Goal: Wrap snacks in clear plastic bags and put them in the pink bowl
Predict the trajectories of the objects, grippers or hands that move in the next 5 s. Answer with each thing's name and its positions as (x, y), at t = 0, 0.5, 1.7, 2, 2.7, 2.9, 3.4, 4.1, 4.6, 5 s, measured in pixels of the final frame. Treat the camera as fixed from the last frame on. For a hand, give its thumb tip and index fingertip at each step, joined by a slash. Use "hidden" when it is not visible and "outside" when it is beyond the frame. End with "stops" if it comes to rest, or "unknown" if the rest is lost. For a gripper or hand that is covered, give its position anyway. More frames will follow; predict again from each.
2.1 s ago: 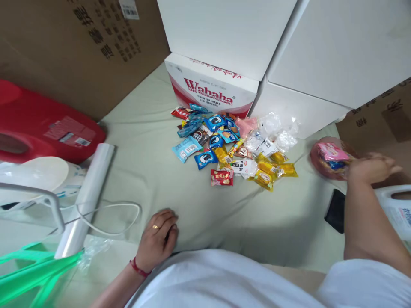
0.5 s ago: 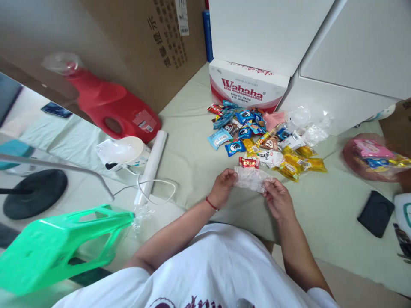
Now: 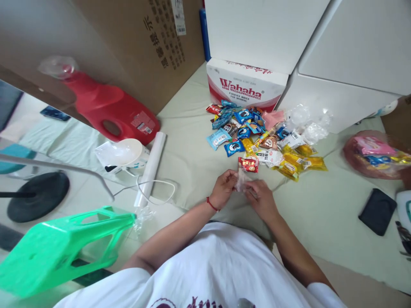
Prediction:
clear plastic bag: (241, 181) (244, 184) (272, 200) (268, 200) (243, 188) (237, 188) (238, 198) (236, 195) (241, 200) (243, 199)
left hand: (240, 175)/(239, 178) (234, 180)/(231, 180) (251, 190)/(247, 191) (260, 201)/(253, 197) (215, 174)/(210, 179) (217, 175)/(212, 180) (214, 201)/(213, 195) (207, 175)/(204, 175) (226, 200)/(230, 197) (212, 209)/(216, 202)
right hand: (247, 192)/(246, 189) (259, 187)/(260, 187) (280, 191)/(277, 187) (279, 192)/(278, 186) (276, 192)/(276, 192) (250, 197)/(251, 189) (259, 201)/(260, 201) (265, 196)/(266, 200) (264, 192)/(264, 197) (282, 191)/(283, 192)

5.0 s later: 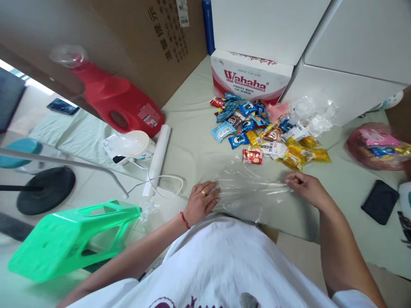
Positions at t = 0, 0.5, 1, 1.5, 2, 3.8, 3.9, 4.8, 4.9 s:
clear plastic bag: (247, 190) (241, 189) (249, 184) (245, 175) (249, 184) (252, 189) (252, 188) (237, 189) (236, 186)
left hand: (217, 199)/(222, 192) (211, 192)/(215, 191) (205, 179)/(213, 178) (220, 162)/(220, 167) (226, 159)/(223, 160) (245, 210)/(253, 213) (245, 203)/(250, 198) (229, 172)/(230, 159) (227, 171)/(227, 157)
right hand: (286, 181)/(287, 182) (250, 173)/(252, 174) (275, 161)/(276, 162) (266, 171)/(271, 177) (237, 213)/(231, 212) unknown

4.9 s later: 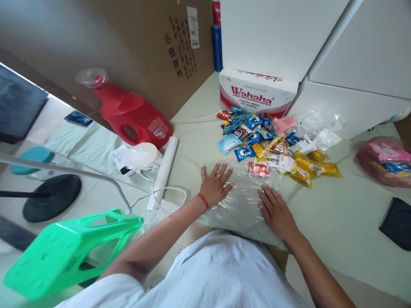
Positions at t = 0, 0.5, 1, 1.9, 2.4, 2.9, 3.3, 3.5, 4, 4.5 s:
clear plastic bag: (243, 200) (243, 199) (234, 201) (248, 206) (248, 204) (240, 205) (239, 205) (237, 205) (237, 199) (242, 199)
light blue snack packet: (229, 144) (223, 143) (237, 189) (238, 199) stops
white snack packet: (281, 163) (281, 163) (281, 163) (284, 158) (302, 163) (242, 204) (244, 192) (233, 191) (243, 194) (243, 194)
left hand: (233, 184)/(233, 170) (234, 186)/(233, 169) (228, 180)/(233, 169) (230, 181)/(233, 169) (230, 181)/(233, 169) (230, 182)/(233, 169) (230, 181)/(232, 169) (228, 181)/(232, 170) (210, 186)/(215, 178) (214, 232)/(226, 216)
right hand: (260, 204)/(257, 191) (230, 144)/(223, 139) (245, 198)/(242, 181) (275, 161)/(271, 157) (300, 168)/(300, 164) (246, 198)/(245, 187) (247, 187)/(246, 186) (236, 184)/(235, 185) (258, 229)/(256, 214) (264, 208)/(257, 207)

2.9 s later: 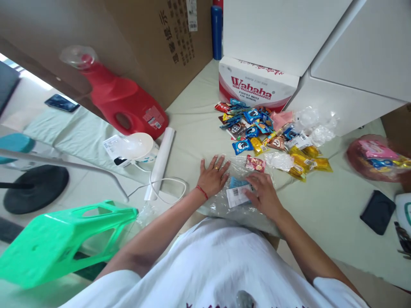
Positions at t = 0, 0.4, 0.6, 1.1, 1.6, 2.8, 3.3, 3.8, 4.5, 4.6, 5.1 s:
clear plastic bag: (236, 197) (236, 197) (234, 198) (230, 190) (238, 190) (239, 192) (240, 185) (242, 177) (234, 180) (233, 181) (235, 185)
light blue snack packet: (238, 182) (238, 182) (238, 182) (238, 182) (238, 182) (238, 182) (238, 182) (239, 187) (240, 191) hidden hidden
white snack packet: (239, 196) (241, 184) (230, 183) (240, 187) (240, 187) (240, 187) (240, 187) (240, 187) (237, 183) (235, 183) (234, 185)
left hand: (228, 174)/(231, 162) (227, 173)/(230, 162) (226, 174)/(229, 163) (208, 178)/(214, 170) (212, 222)/(224, 206) (212, 214)/(214, 210) (210, 177)/(210, 181) (201, 187)/(207, 179) (236, 189)/(235, 188) (234, 190)/(235, 189) (218, 180)/(214, 177)
right hand: (243, 190)/(242, 179) (244, 179)/(243, 179) (233, 177)/(232, 177) (254, 218)/(252, 204) (260, 199)/(254, 199) (262, 228)/(259, 228) (271, 189)/(272, 194) (254, 161)/(254, 161) (247, 188)/(243, 189) (246, 196)/(242, 198) (245, 198)/(241, 200)

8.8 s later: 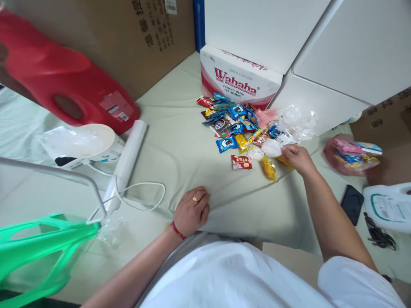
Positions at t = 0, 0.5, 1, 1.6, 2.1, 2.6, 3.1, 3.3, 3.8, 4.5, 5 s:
clear plastic bag: hidden (244, 190) (222, 181) (229, 192) (235, 188) (226, 195) (231, 203) (231, 201) (226, 195) (240, 193) (236, 192)
crumpled clear plastic bag: hidden (246, 193) (290, 177) (285, 156) stops
left hand: (205, 203)/(212, 199) (244, 207)/(240, 193) (219, 183)/(216, 184) (220, 189)/(218, 191) (225, 189)/(221, 191) (224, 188)/(229, 197) (218, 183)/(216, 191) (217, 180)/(215, 190) (204, 180)/(207, 190) (205, 175)/(206, 185) (211, 180)/(212, 188)

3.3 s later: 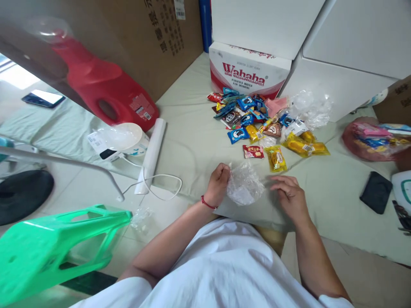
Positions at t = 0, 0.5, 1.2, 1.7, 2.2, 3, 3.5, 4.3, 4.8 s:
clear plastic bag: (245, 184) (240, 178) (254, 178) (249, 177) (264, 182) (246, 171) (256, 172) (262, 181) (266, 182)
left hand: (231, 165)/(229, 175) (219, 164)/(222, 174) (220, 162)/(221, 171) (226, 165)/(226, 174) (233, 174)/(234, 179) (220, 160)/(219, 164) (233, 168)/(235, 172) (244, 173)/(244, 175) (243, 171)/(245, 178)
right hand: (277, 189)/(271, 192) (255, 182)/(254, 182) (301, 174)/(299, 174) (238, 159)/(237, 152) (241, 170)/(235, 164) (259, 206)/(254, 202) (239, 178)/(241, 180) (243, 184)/(247, 182) (243, 183)/(245, 183)

